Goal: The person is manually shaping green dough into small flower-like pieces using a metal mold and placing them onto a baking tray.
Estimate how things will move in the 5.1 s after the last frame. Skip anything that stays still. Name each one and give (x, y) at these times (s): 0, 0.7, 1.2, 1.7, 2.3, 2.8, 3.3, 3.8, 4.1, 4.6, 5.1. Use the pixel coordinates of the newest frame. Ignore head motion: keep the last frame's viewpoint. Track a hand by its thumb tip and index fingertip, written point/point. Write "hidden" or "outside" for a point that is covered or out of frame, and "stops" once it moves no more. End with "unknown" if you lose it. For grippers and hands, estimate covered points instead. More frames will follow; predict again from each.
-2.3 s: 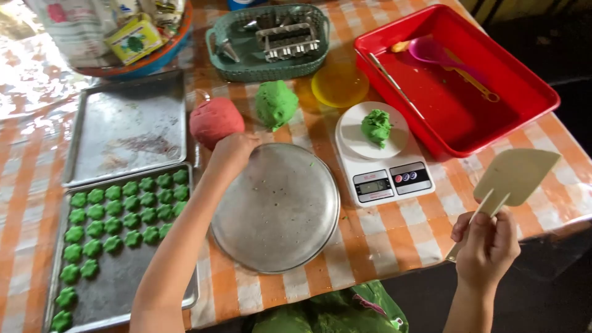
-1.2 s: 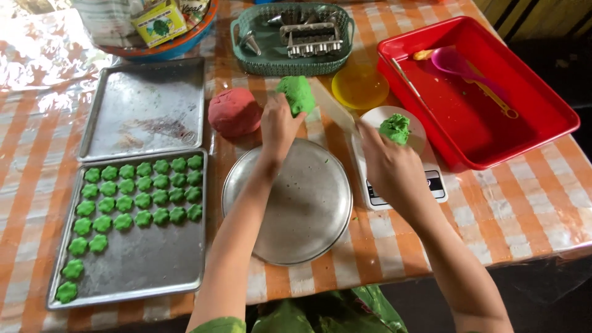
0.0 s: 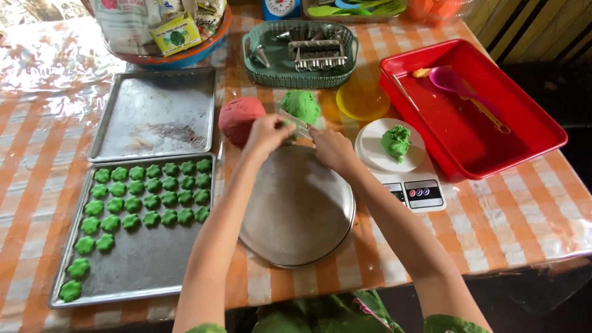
white spatula: (313, 135) (463, 152) (516, 214) (515, 214) (392, 144) (324, 115) (306, 117) (429, 87) (471, 151) (488, 199) (495, 207)
small green dough scrap: (289, 133) (376, 143) stops
small green dough scrap: hidden hidden hidden hidden hidden hidden (299, 126) (358, 113) (381, 129) stops
left hand: (295, 132)/(292, 132) (372, 144)/(369, 138) (291, 140)/(281, 141) (301, 133)/(297, 129) (300, 98)/(299, 97) (303, 115)/(297, 99) (289, 121)/(288, 118) (356, 112)/(360, 105) (385, 122)/(386, 123) (281, 120)/(285, 127) (307, 117)/(309, 121)
right hand: (316, 141)/(310, 131) (464, 178)/(464, 160) (501, 224)/(496, 212) (497, 225)/(494, 213) (398, 173)/(394, 148) (335, 137)/(328, 107) (326, 142)/(313, 117) (422, 119)/(432, 85) (464, 176)/(475, 147) (478, 211)/(477, 194) (480, 217)/(487, 201)

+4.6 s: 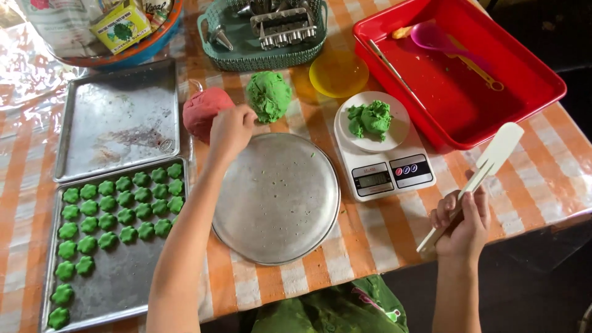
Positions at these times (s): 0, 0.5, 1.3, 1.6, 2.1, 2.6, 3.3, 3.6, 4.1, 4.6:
white spatula: (476, 179) (485, 186) (435, 84) stops
small green dough ball: (376, 119) (376, 119) (369, 95) (306, 147) (267, 175) (292, 163) (283, 201) (278, 220) (267, 155) (286, 187)
left hand: (249, 114)/(255, 120) (276, 107)/(279, 111) (380, 100)/(381, 86) (297, 119)/(317, 108) (229, 164)/(266, 144) (277, 251)/(229, 205) (275, 249)/(229, 205) (275, 250)/(229, 205) (275, 249)/(231, 205) (275, 251)/(233, 208)
right hand: (467, 192)/(465, 173) (470, 197)/(476, 179) (459, 112)/(460, 93) (306, 163)/(299, 109) (258, 151)/(266, 174) (290, 166)/(277, 139) (256, 234)/(242, 204) (282, 230)/(276, 211) (258, 147)/(257, 148) (278, 179)/(271, 159)

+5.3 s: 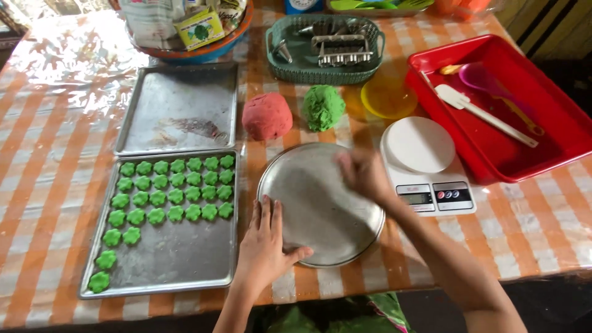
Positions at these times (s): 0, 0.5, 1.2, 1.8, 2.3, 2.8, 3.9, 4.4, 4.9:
small green dough ball: (343, 189) (351, 189) (332, 171) (317, 155) hidden hidden (323, 198) hidden hidden
right hand: (341, 156)/(352, 176) (349, 171)/(341, 184) (305, 243)/(290, 224) (298, 117)/(301, 142) (282, 213)/(296, 218) (274, 207)/(267, 178) (327, 218)/(313, 181) (292, 241)/(285, 196) (267, 178)/(266, 135)

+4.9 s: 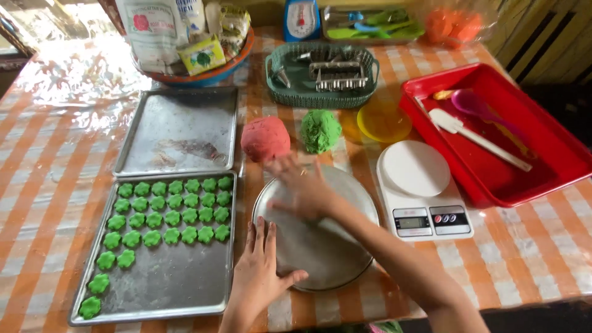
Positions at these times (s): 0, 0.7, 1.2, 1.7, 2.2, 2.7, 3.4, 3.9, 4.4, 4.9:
small green dough ball: hidden hidden (326, 201) (326, 227) (322, 217) (318, 207) (322, 201) (324, 198) (327, 210) (302, 181)
left hand: (307, 273)/(271, 224) (307, 275)/(271, 221) (305, 276)/(272, 223) (305, 276)/(272, 224) (306, 274)/(270, 221) (305, 274)/(271, 223) (304, 273)/(270, 224) (306, 272)/(271, 222) (332, 271)/(300, 209) (295, 169)/(297, 159)
right hand: (264, 202)/(264, 159) (264, 219)/(265, 172) (302, 182)/(303, 152) (319, 237)/(321, 196) (269, 242)/(262, 205) (273, 199)/(267, 170) (272, 205)/(273, 170) (318, 164)/(309, 189) (320, 178)/(312, 177) (329, 164)/(319, 161)

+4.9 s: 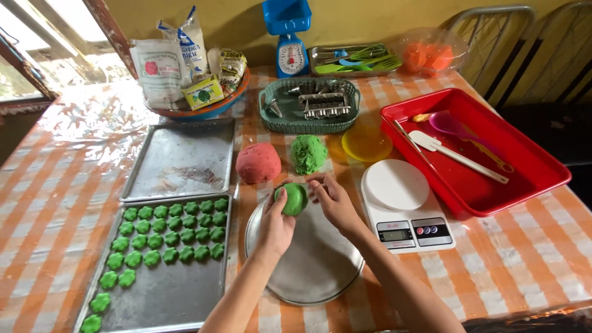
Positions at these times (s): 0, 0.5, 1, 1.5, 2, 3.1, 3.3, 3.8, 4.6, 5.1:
small green dough ball: (291, 199) (292, 209) (288, 208) (299, 215) (311, 227) (314, 215) (304, 217) (295, 221) (309, 220) (317, 220)
left hand: (284, 187)/(286, 178) (304, 190)/(303, 192) (266, 192)/(286, 196) (290, 192)/(300, 200) (305, 202)/(321, 194) (308, 210)/(316, 192) (327, 214)/(313, 210) (278, 194)/(282, 185) (303, 291)/(267, 239) (303, 290)/(269, 239)
right hand: (314, 181)/(306, 180) (302, 201)/(301, 205) (304, 205)/(296, 205) (304, 206)/(306, 208) (308, 211)/(304, 172) (323, 196)/(313, 167) (332, 192)/(310, 166) (298, 214)/(290, 212) (261, 240)/(268, 219) (295, 195)/(297, 168)

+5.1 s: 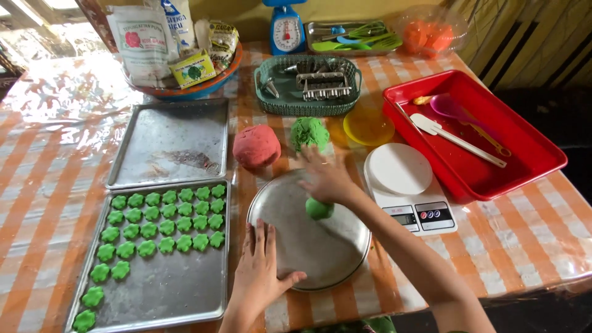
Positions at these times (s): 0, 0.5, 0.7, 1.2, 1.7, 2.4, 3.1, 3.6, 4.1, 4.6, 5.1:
small green dough ball: (319, 205) (334, 236) (327, 208) (326, 213) hidden hidden (316, 222) (313, 211) (310, 201) (325, 216) hidden
right hand: (297, 180)/(297, 152) (318, 252)/(311, 210) (310, 189)/(305, 163) (316, 213)/(309, 183) (274, 243)/(265, 200) (284, 233)/(278, 201) (297, 228)/(292, 194) (277, 238)/(274, 199) (282, 181)/(279, 158) (311, 208)/(307, 191) (287, 239)/(278, 210)

